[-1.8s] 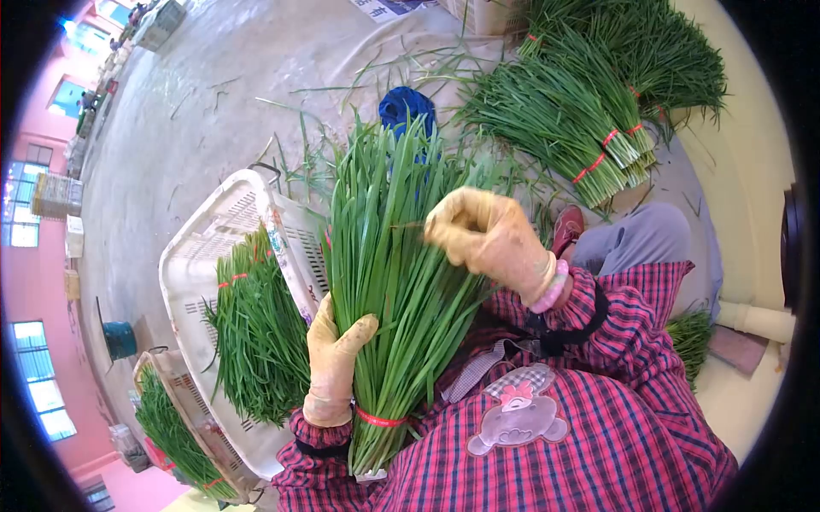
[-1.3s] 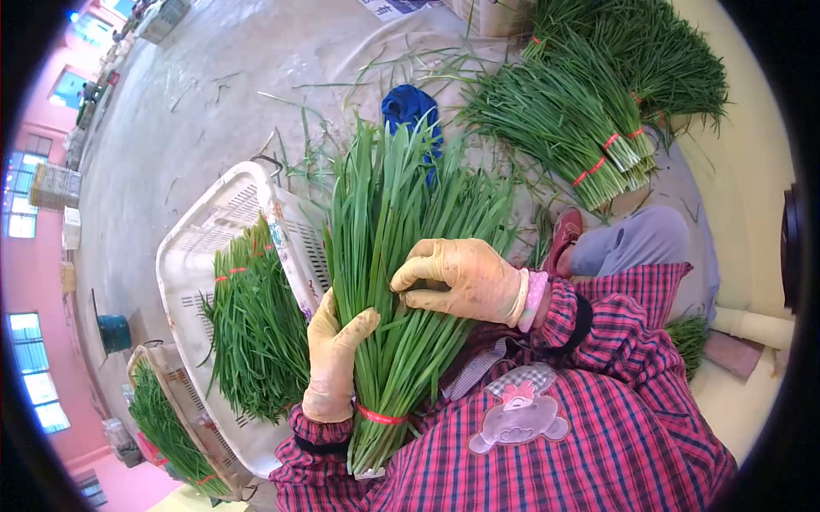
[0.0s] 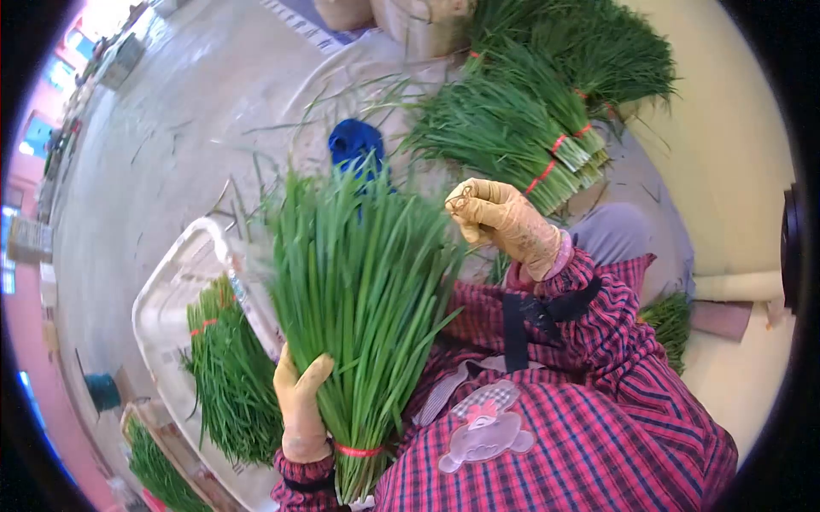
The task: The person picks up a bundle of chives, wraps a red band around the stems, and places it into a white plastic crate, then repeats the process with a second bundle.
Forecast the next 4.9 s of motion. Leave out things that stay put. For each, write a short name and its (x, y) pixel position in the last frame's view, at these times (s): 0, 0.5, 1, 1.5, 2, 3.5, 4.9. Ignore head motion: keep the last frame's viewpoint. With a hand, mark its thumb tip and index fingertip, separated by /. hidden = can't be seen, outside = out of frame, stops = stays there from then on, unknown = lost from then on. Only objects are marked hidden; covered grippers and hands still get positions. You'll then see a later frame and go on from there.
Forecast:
bundle of chives with red band: (359, 320) (364, 308) (361, 304) (340, 308) (323, 333) (329, 324) (334, 329)
left hand: (326, 360)/(315, 327) (317, 369)/(305, 346) (322, 365)/(288, 324) (318, 347)/(294, 306) (288, 355)/(279, 327) (319, 360)/(300, 331) (306, 357)/(287, 333)
right hand: (457, 202)/(445, 208) (466, 240)/(461, 228) (461, 221)/(464, 233) (419, 226)/(409, 208) (404, 386)/(376, 354) (345, 339)/(336, 323) (413, 387)/(387, 347)

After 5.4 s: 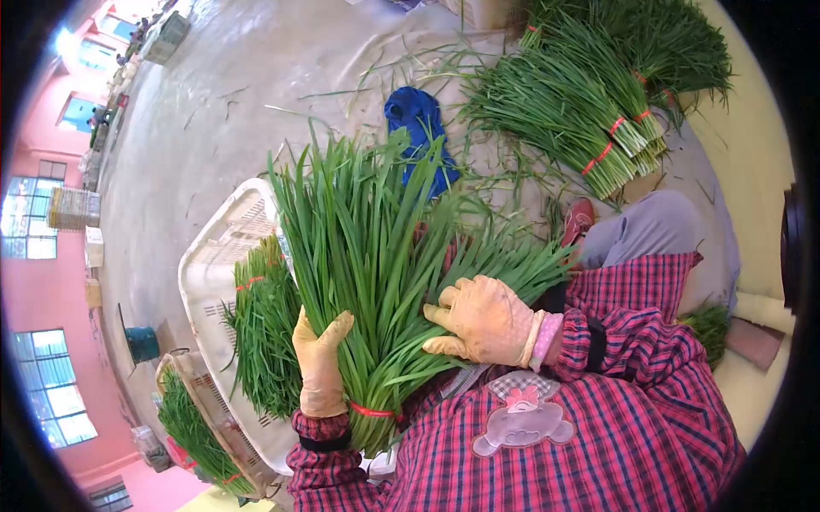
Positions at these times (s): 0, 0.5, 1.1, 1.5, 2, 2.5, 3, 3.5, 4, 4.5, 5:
bundle of chives with red band: (378, 288) (376, 278) (372, 289) (369, 292) (365, 291) (368, 292) (383, 281) (398, 284) (379, 286) (391, 280) (484, 282)
left hand: (345, 315)/(333, 293) (365, 311)/(326, 269) (347, 312)/(333, 286) (346, 311)/(333, 284) (349, 312)/(335, 286) (350, 311)/(335, 283) (377, 321)/(319, 269) (389, 327)/(325, 270) (351, 321)/(340, 285) (338, 313)/(333, 289) (431, 346)/(402, 281)
right hand: (427, 349)/(437, 310) (403, 350)/(389, 294) (408, 316)/(396, 276) (376, 282)/(374, 248) (371, 298)/(375, 287) (386, 288)/(386, 275) (442, 339)/(415, 302) (479, 329)/(477, 310) (445, 294)/(441, 282) (453, 287)/(437, 266) (512, 312)/(481, 302)

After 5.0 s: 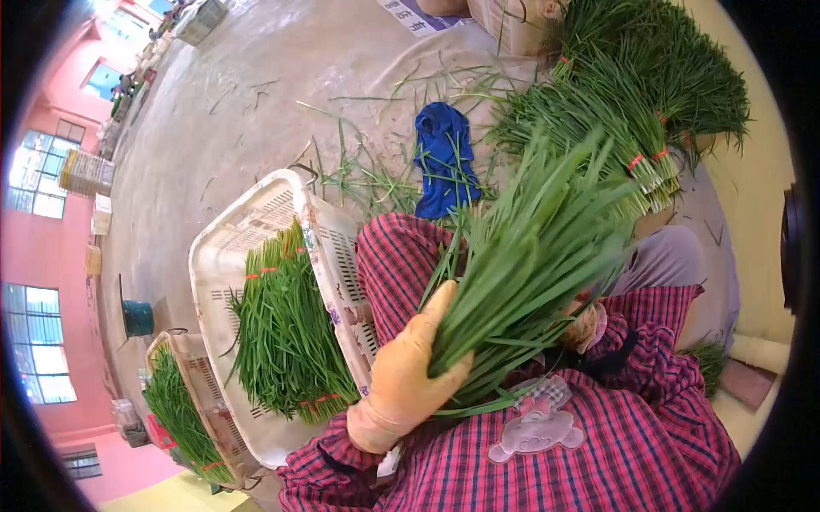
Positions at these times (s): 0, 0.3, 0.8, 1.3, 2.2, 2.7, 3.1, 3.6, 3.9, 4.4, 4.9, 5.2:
bundle of chives with red band: (506, 294) (394, 269) (423, 264) (418, 272) (420, 264) (416, 268) (422, 267) (418, 261) (421, 261) (412, 263) (414, 262) (418, 258)
left hand: (454, 349)/(436, 283) (339, 319)/(332, 289) (359, 310)/(352, 264) (374, 287)/(373, 267) (384, 291)/(383, 269) (384, 291)/(382, 268) (390, 290)/(385, 266) (368, 289)/(372, 265) (391, 272)/(381, 242) (358, 267)/(360, 247) (368, 264)/(368, 247) (375, 263)/(373, 244)
right hand: (526, 328)/(498, 315) (516, 291)/(495, 265) (461, 314)/(435, 289) (468, 286)/(458, 279) (488, 201)/(492, 152) (431, 221)/(433, 202) (453, 170)/(459, 160) (587, 214)/(588, 207) (442, 249)/(429, 232) (473, 271)/(461, 261) (565, 176)/(555, 154) (506, 228)/(490, 219)

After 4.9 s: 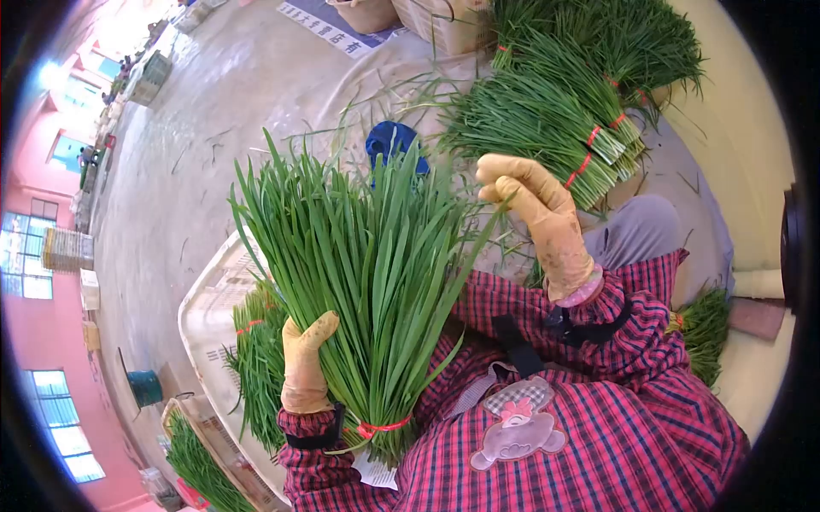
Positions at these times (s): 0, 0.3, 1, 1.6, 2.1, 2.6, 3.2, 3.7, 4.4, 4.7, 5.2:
bundle of chives with red band: (374, 301) (376, 297) (383, 292) (390, 287) (436, 270) (476, 258) (261, 227) (409, 210) (492, 187) (463, 158) (433, 157)
right hand: (503, 187)/(489, 165) (452, 253)/(438, 245) (447, 269)/(442, 266) (474, 309)/(440, 282) (447, 270)/(416, 218) (536, 118)/(505, 108) (495, 213)/(472, 203) (500, 307)/(458, 305) (548, 223)/(515, 251) (551, 229)/(509, 252) (555, 345)/(544, 330)

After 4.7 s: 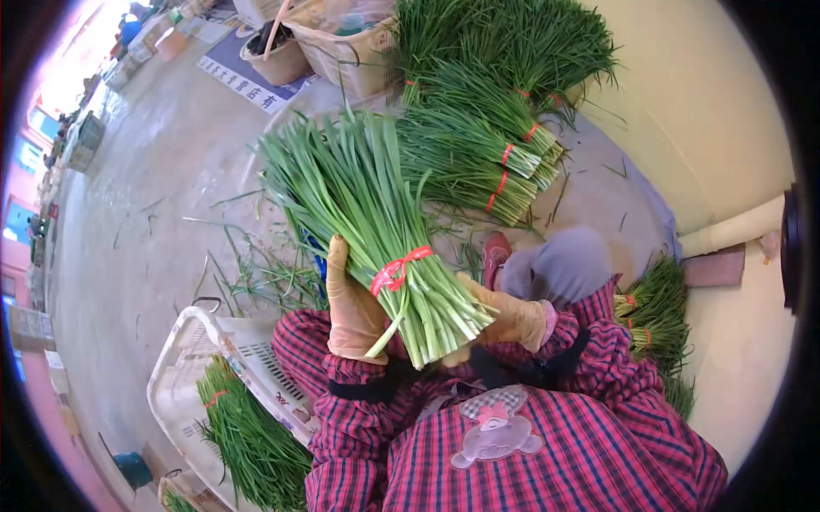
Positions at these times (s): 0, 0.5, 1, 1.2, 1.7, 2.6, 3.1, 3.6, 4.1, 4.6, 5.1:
bundle of chives with red band: (369, 228) (342, 230) (334, 222) (334, 227) (334, 252) (341, 254) (345, 255) (348, 257) (353, 251) (337, 256) (336, 248)
left hand: (338, 241)/(365, 216) (314, 246)/(340, 223) (329, 252)/(348, 230) (330, 250)/(346, 229) (321, 246)/(335, 234) (330, 245)/(341, 235) (334, 248)/(345, 242) (338, 249)/(346, 243) (331, 250)/(351, 237) (319, 254)/(335, 239) (311, 259)/(334, 236)
right hand: (464, 275)/(428, 304) (493, 373)/(481, 361) (414, 295)/(422, 271) (420, 282)/(424, 270) (578, 417)/(577, 410) (435, 321)/(436, 314) (445, 322)/(436, 305) (440, 322)/(436, 309) (452, 350)/(442, 343) (581, 283)/(574, 271) (473, 302)/(468, 291)

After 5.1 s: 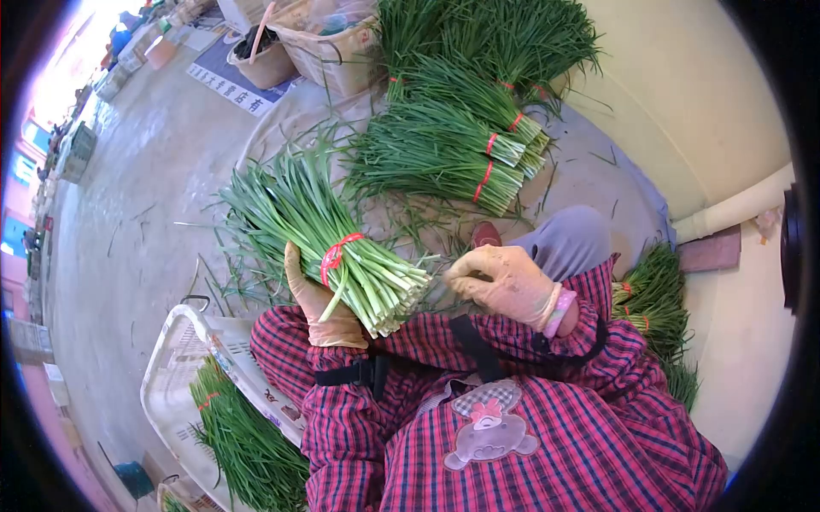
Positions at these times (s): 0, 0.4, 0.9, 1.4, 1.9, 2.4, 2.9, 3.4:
bundle of chives with red band: (314, 233) (320, 231) (301, 231) (290, 236) (294, 239) (326, 206) (396, 213) (330, 211)
left hand: (289, 244)/(312, 221) (289, 245)/(315, 217) (273, 257)/(307, 224) (268, 270)/(297, 236) (269, 271)/(298, 231) (325, 233)/(336, 215) (367, 242)/(430, 233) (354, 230)/(363, 218)
right hand: (454, 282)/(449, 271) (434, 281)/(425, 273) (588, 332)/(582, 322) (475, 293)/(463, 268) (420, 304)/(414, 291) (396, 314)/(386, 268) (475, 265)/(409, 293) (451, 267)/(442, 242)

